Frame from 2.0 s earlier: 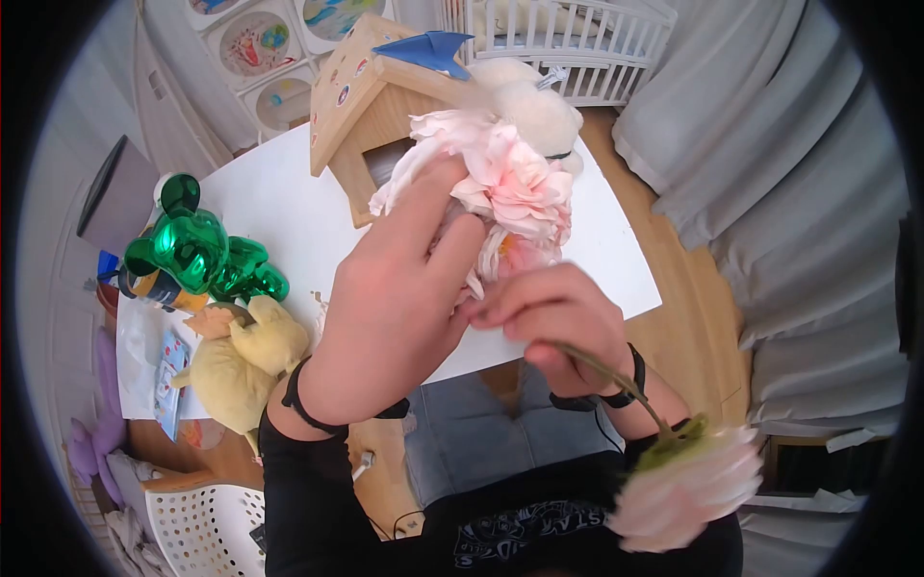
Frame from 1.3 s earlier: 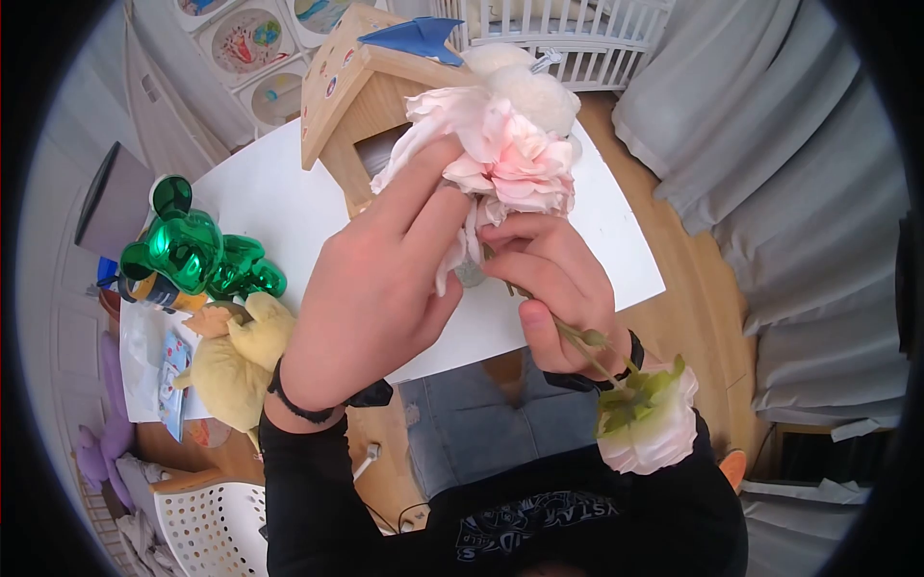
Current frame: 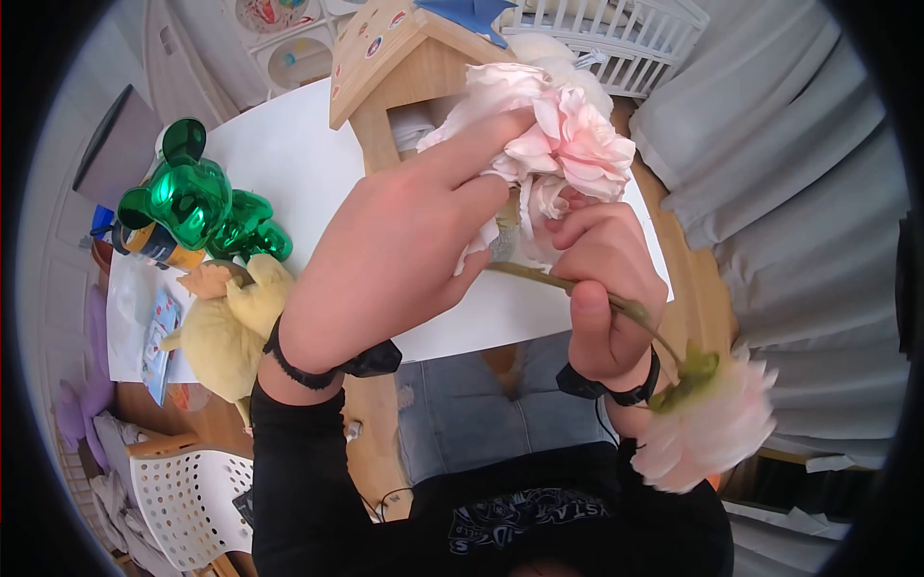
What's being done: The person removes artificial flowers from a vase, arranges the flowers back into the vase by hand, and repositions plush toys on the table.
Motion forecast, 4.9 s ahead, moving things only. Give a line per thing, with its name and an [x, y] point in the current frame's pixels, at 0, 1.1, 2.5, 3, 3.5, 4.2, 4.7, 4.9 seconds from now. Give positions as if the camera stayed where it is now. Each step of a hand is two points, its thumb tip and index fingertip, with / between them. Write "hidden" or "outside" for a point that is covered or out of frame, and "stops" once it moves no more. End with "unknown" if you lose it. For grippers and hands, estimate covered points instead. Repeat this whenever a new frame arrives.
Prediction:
bouquet of pink artificial flowers: [541, 144] [559, 147] [546, 131] [552, 123] [569, 136] [572, 134] [560, 139] [557, 150]
pink artificial rose with stem: [702, 418] [560, 399] [608, 341] [570, 317] [571, 271] [547, 235] [535, 209] [530, 222]
left hand: [469, 239]/[485, 211] [465, 236]/[513, 185] [463, 237]/[520, 193] [469, 238]/[524, 185] [507, 225]/[540, 186] [500, 239]/[554, 177] [525, 253]/[541, 170] [500, 216]/[530, 162]
right hand: [576, 278]/[560, 272] [532, 288]/[527, 277] [529, 233]/[550, 221] [528, 230]/[543, 202] [572, 302]/[599, 243] [530, 250]/[550, 221] [538, 274]/[571, 231] [580, 272]/[592, 238]

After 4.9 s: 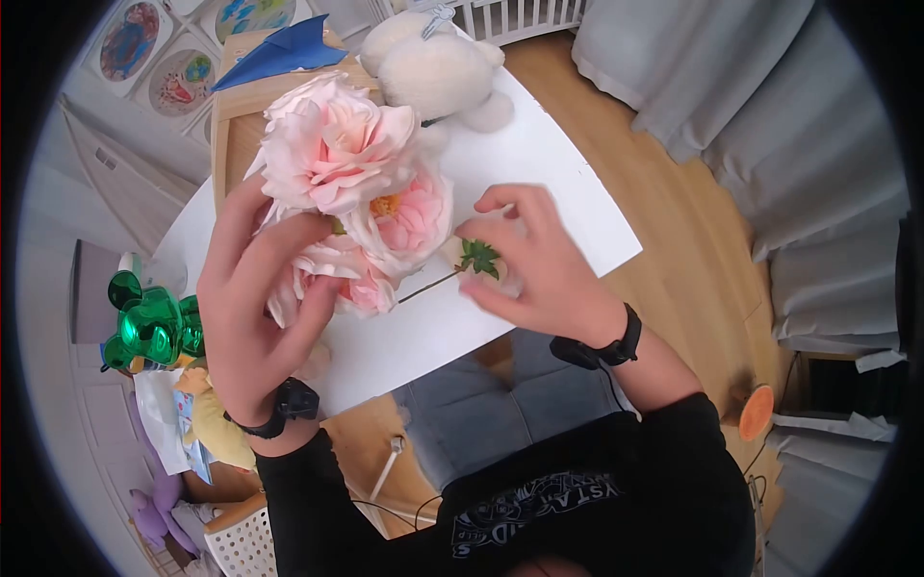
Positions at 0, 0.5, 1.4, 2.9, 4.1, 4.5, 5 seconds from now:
bouquet of pink artificial flowers: [354, 180] [332, 200] [293, 214] [277, 255] [292, 270] [286, 279] [260, 272]
pink artificial rose with stem: [351, 277] [326, 290] [319, 294] [306, 359] [320, 368] [322, 372] [293, 374]
small pink artificial rose with stem: [478, 257] [525, 231] [538, 397] [343, 160] [274, 167] [260, 199] [247, 233]
left hand: [323, 282]/[315, 221] [295, 271]/[275, 172] [270, 275]/[264, 209] [271, 287]/[271, 238] [289, 305]/[277, 245] [290, 301]/[252, 256] [279, 305]/[215, 235]
right hand: [479, 278]/[471, 240] [530, 248]/[503, 231] [543, 382]/[549, 304] [343, 208]/[308, 100] [271, 159]/[275, 119] [271, 215]/[260, 182] [264, 222]/[246, 197]

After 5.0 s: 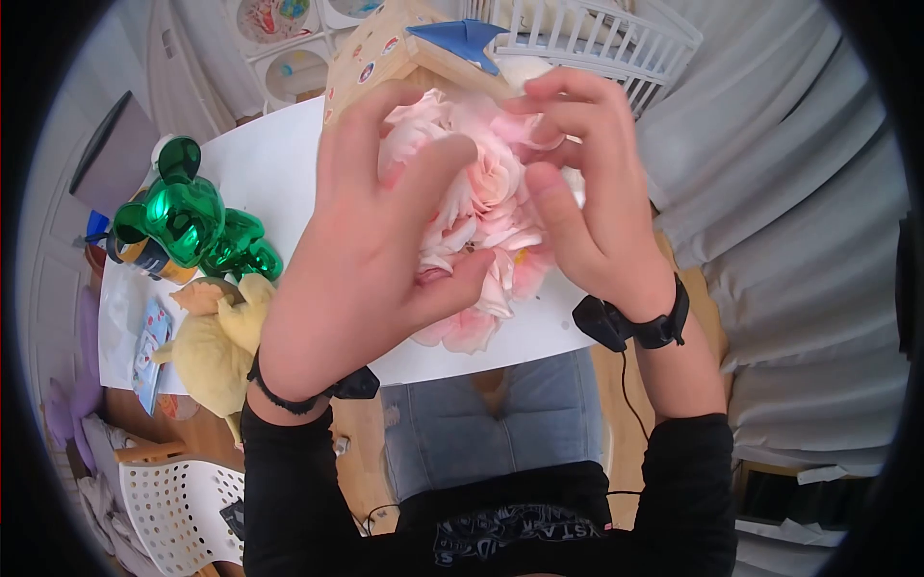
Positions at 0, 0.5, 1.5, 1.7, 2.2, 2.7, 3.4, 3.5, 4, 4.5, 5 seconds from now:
bouquet of pink artificial flowers: [479, 213] [467, 211] [515, 164] [517, 163] [535, 176] [527, 199] [532, 187] [531, 188] [524, 177] [537, 181] [539, 201]
clear glass vase: hidden hidden hidden hidden hidden hidden [536, 256] [535, 258] [505, 255] [503, 265] [503, 265]
pink artificial rose with stem: [463, 317] [445, 294] hidden hidden hidden hidden hidden hidden hidden hidden hidden
small pink artificial rose with stem: [488, 176] [487, 178] [492, 140] [489, 145] hidden hidden hidden hidden hidden hidden hidden
left hand: [464, 251]/[460, 158] [388, 142]/[372, 127] [485, 195]/[481, 126] [479, 201]/[485, 123] [542, 241]/[523, 144] [547, 279]/[560, 204] [492, 261]/[543, 212] [493, 261]/[535, 215] [498, 246]/[503, 220] [482, 205]/[521, 181] [477, 239]/[516, 209]
right hand: [512, 177]/[506, 149] [534, 229]/[528, 181] [482, 243]/[471, 190] [485, 236]/[478, 183] [495, 218]/[489, 167] [471, 250]/[470, 172] [495, 212]/[508, 154] [500, 220]/[511, 164] [504, 232]/[506, 186] [504, 243]/[505, 199] [416, 330]/[409, 324]

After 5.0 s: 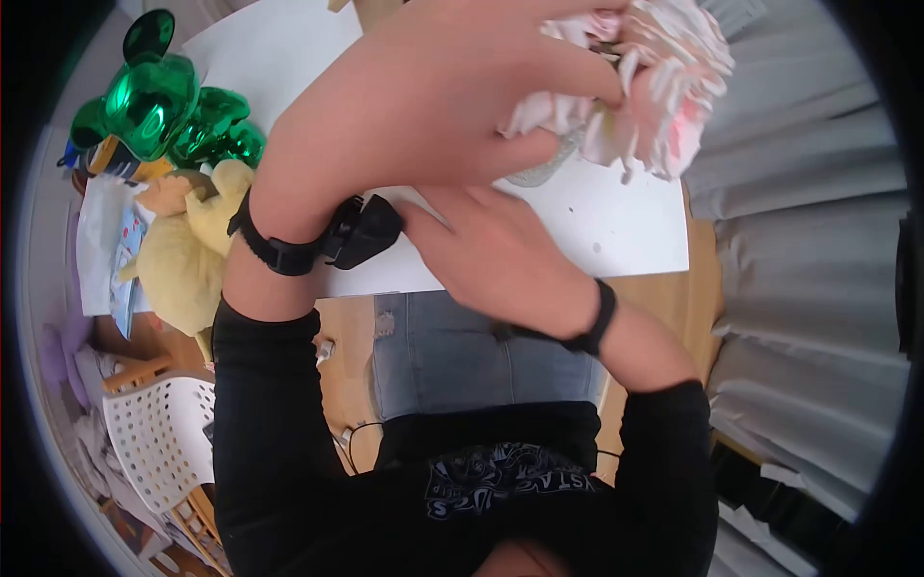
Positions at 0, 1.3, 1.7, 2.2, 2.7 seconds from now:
bouquet of pink artificial flowers: [635, 84] [643, 14] [652, 10] [656, 8] [671, 15]
pink artificial rose with stem: hidden [709, 267] [689, 224] [634, 202] [599, 117]
left hand: [537, 115]/[604, 86] [531, 101]/[628, 71] [531, 98]/[641, 51] [577, 152]/[639, 44] [571, 146]/[648, 37]
right hand: [427, 229]/[420, 220] [627, 148]/[655, 137] [628, 138]/[637, 110] [608, 129]/[636, 96] [599, 105]/[642, 68]

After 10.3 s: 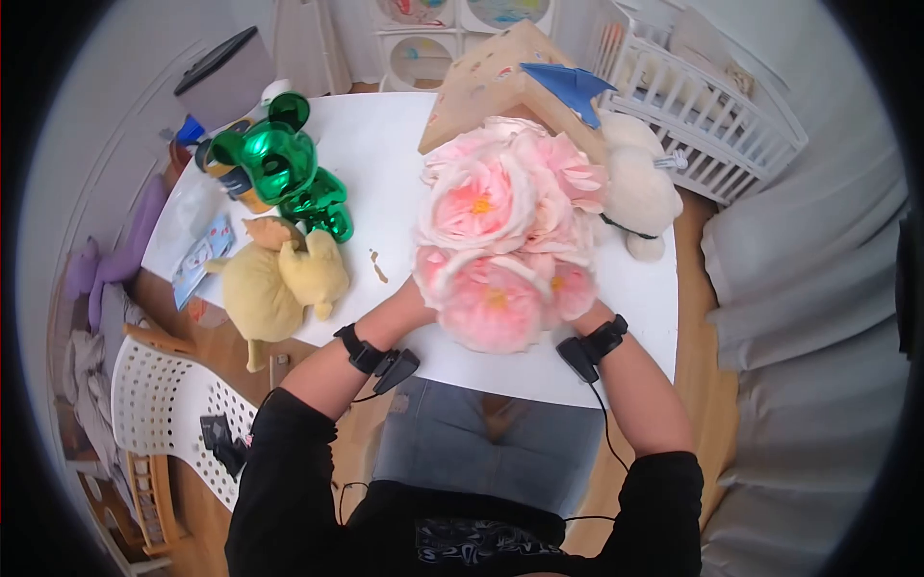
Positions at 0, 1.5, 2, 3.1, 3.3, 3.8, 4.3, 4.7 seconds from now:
bouquet of pink artificial flowers: [508, 231] [371, 108] stops
yellow plush toy: [280, 286] [280, 286] [280, 286] [337, 304] [426, 305] [450, 269] [429, 243] [399, 226]
left hand: [484, 283]/[493, 244] [403, 185]/[372, 171] [264, 224]/[233, 200] [309, 331]/[277, 282] [342, 323]/[341, 282] [413, 328]/[349, 233] [392, 292]/[348, 243] [379, 290]/[319, 239]
right hand: [517, 298]/[511, 246] [508, 287]/[509, 271] [508, 286]/[509, 271] [511, 288]/[506, 269] [510, 308]/[483, 265] [497, 298]/[489, 260] [498, 268]/[499, 238] [499, 280]/[494, 245]

